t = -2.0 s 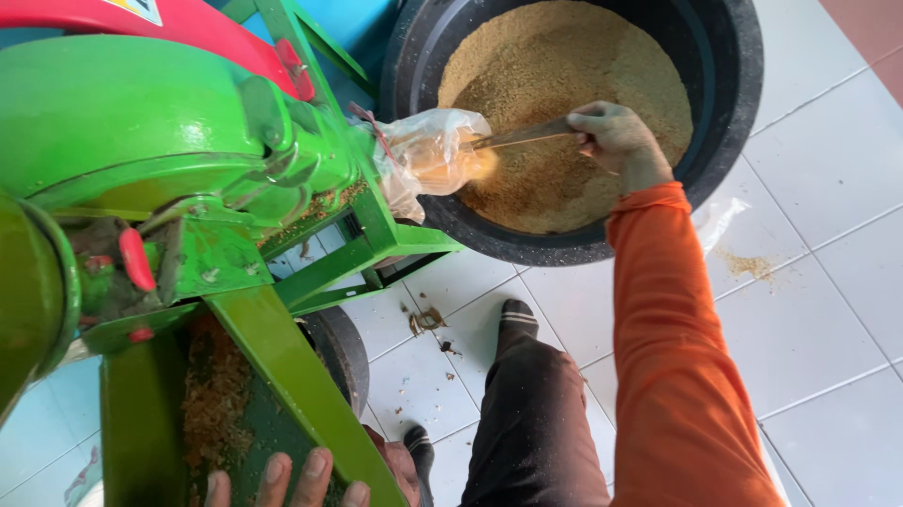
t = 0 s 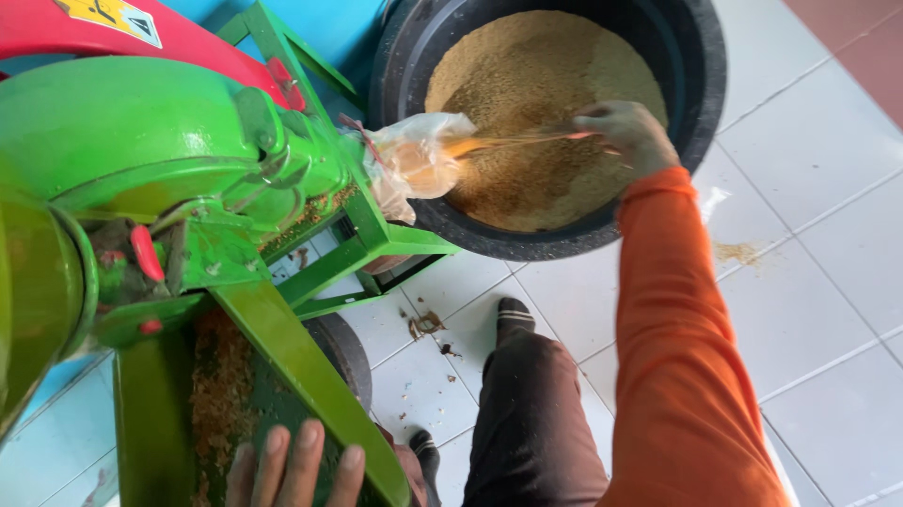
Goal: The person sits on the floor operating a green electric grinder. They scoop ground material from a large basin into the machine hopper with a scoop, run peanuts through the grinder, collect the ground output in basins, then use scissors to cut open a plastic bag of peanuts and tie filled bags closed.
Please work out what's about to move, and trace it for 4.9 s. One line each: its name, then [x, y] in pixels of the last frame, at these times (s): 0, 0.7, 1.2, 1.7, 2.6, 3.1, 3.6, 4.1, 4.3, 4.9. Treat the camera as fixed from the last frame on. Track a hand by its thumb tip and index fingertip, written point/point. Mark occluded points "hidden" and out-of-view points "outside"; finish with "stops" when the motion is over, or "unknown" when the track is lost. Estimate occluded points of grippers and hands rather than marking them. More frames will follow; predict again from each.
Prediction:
long wooden spatula: [519, 138] [483, 232] [486, 219] [474, 224] [494, 219] [557, 173] [474, 174] [561, 142] [557, 145] [575, 222]
right hand: [574, 122]/[576, 121] [516, 241]/[508, 235] [513, 244]/[511, 228] [503, 230]/[504, 231] [521, 229]/[518, 227] [565, 202]/[568, 202] [490, 181]/[492, 169] [576, 172]/[580, 165] [582, 213]/[587, 188] [599, 263]/[589, 244]

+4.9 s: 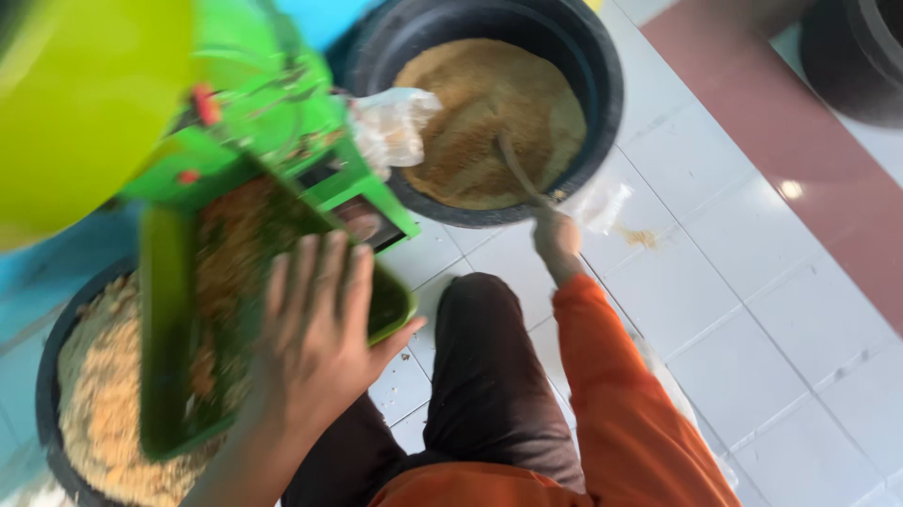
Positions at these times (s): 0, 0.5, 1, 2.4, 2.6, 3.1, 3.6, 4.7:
long wooden spatula: [522, 175] [450, 279] [231, 327] [216, 342] [248, 402] [202, 502] [191, 369] [252, 284]
left hand: [417, 321]/[358, 248] [272, 380]/[248, 380] [265, 394]/[253, 356] [226, 341]/[233, 346] [195, 336]/[181, 313] [172, 348]/[160, 331] [229, 326]/[213, 285] [233, 319]/[235, 296]
right hand: [541, 207]/[533, 195] [602, 335]/[588, 305] [327, 356]/[280, 325] [289, 386]/[289, 372] [340, 452]/[336, 432] outside [259, 414]/[252, 393] [311, 322]/[311, 304]

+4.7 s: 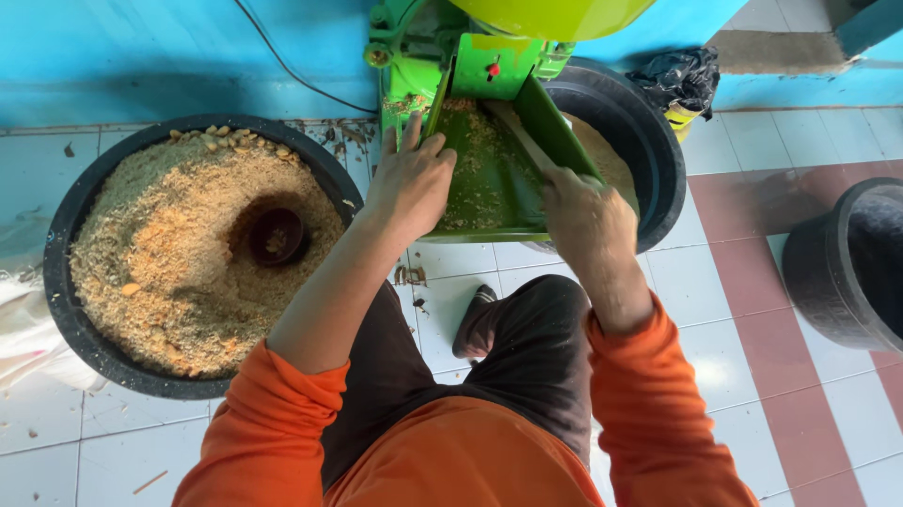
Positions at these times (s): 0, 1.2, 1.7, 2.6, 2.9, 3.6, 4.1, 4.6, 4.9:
long wooden spatula: [531, 146] [537, 160] [553, 176] [531, 153] [538, 151] [550, 159] [491, 118] [513, 115] [525, 114]
left hand: [431, 178]/[440, 162] [435, 182]/[439, 170] [437, 185]/[440, 169] [436, 182]/[441, 168] [439, 181]/[439, 169] [433, 164]/[444, 126] [432, 169]/[440, 135] unknown
right hand: [558, 193]/[559, 183] [560, 205]/[561, 193] [581, 225]/[582, 212] [553, 202]/[551, 191] [559, 199]/[560, 192] [615, 209]/[610, 194] [595, 161]/[598, 136] [674, 488]/[691, 467] outside/[668, 504]

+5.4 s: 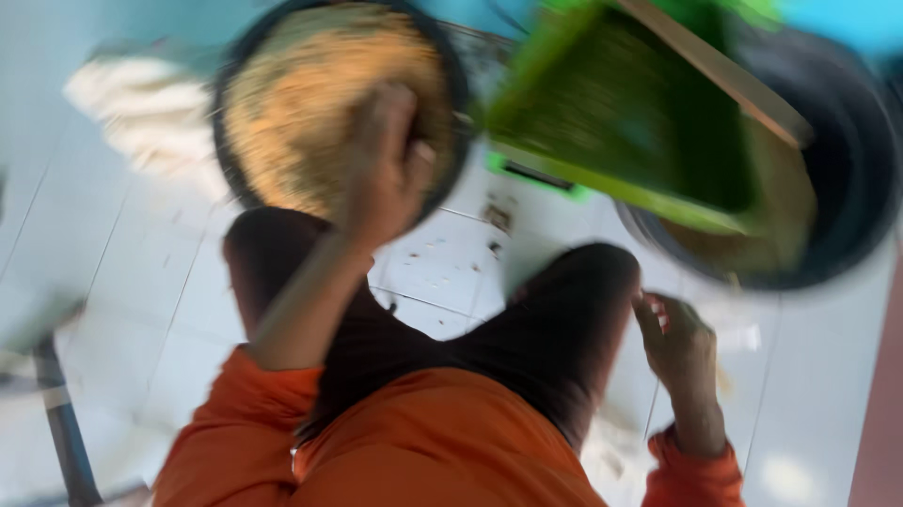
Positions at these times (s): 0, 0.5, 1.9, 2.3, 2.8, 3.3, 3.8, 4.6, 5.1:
small dark bowl scoop: [390, 128] [390, 128] [390, 128] [390, 128] [390, 128] [394, 125] [384, 132] [381, 152] [406, 110]
left hand: [417, 150]/[399, 104] [347, 217]/[291, 187] unknown
right hand: [636, 305]/[646, 294] [465, 213]/[470, 199] [386, 196]/[393, 178] [423, 182]/[434, 172] [416, 132]/[448, 136] [410, 135]/[431, 114] [393, 162]/[392, 115] [404, 159]/[385, 141] [427, 136]/[398, 105]

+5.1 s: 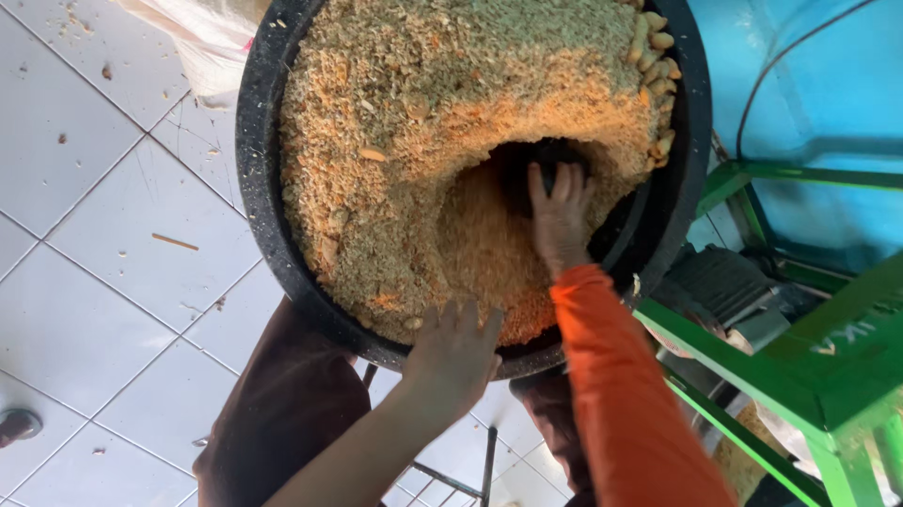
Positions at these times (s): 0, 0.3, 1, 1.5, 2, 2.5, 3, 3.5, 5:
small dark bowl scoop: [547, 172] [503, 218] [541, 205] [568, 195] [546, 239] [549, 205] [499, 229] [541, 190] [541, 190]
left hand: [495, 362]/[490, 305] [500, 362]/[495, 306] [508, 365]/[505, 307] [503, 366]/[500, 312] [510, 375]/[511, 321] [495, 362]/[495, 308] [503, 366]/[502, 315] [499, 375]/[500, 327] [516, 320]/[510, 307]
right hand: [542, 207]/[541, 153] [508, 247]/[523, 190] [539, 227]/[556, 179] [541, 239]/[550, 184] [526, 226]/[525, 221] [528, 232]/[565, 189] [511, 248]/[514, 190] [544, 226]/[545, 220] [508, 318]/[504, 304]

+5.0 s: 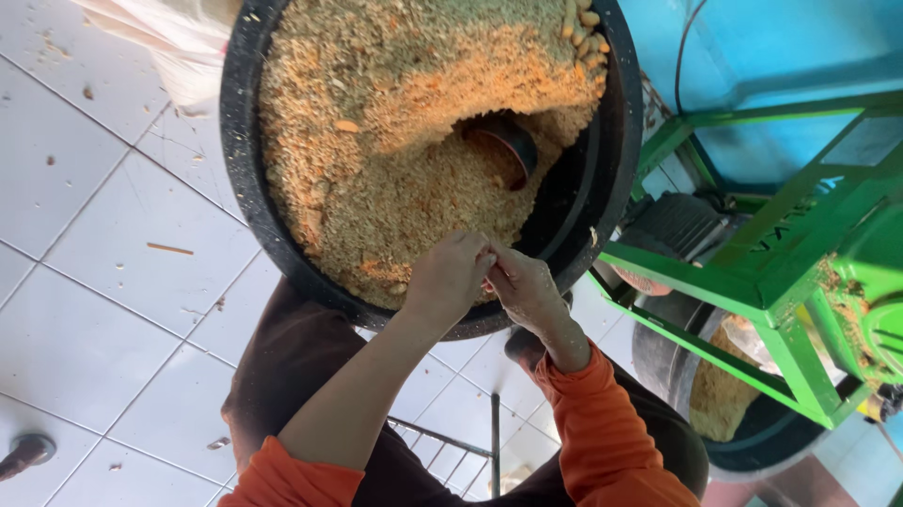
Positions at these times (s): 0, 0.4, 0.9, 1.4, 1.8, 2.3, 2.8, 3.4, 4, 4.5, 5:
small dark bowl scoop: [501, 152] [501, 152] [492, 137] [521, 147] [492, 163] [496, 183] [518, 193] [474, 158] [504, 194] [536, 203] [510, 182]
thin scrap of plant stalk: [488, 253] [194, 184] [28, 75] stops
left hand: [491, 261]/[485, 252] [229, 195]/[214, 204] [228, 165]/[175, 170] [295, 168]/[253, 154] [320, 175]/[284, 148] [372, 169]/[339, 145] [382, 171]/[352, 146] [393, 179]/[367, 154] [391, 170]/[364, 145] [396, 172]/[365, 142] [393, 183]/[368, 156]
right hand: [485, 263]/[480, 252] [432, 223]/[434, 185] [490, 167]/[514, 120] [513, 188]/[542, 143] [509, 193]/[506, 142] [496, 204]/[501, 176] [506, 218]/[539, 181] [477, 187]/[482, 140] [501, 216]/[508, 179] [521, 229]/[567, 181] [509, 209]/[515, 162]

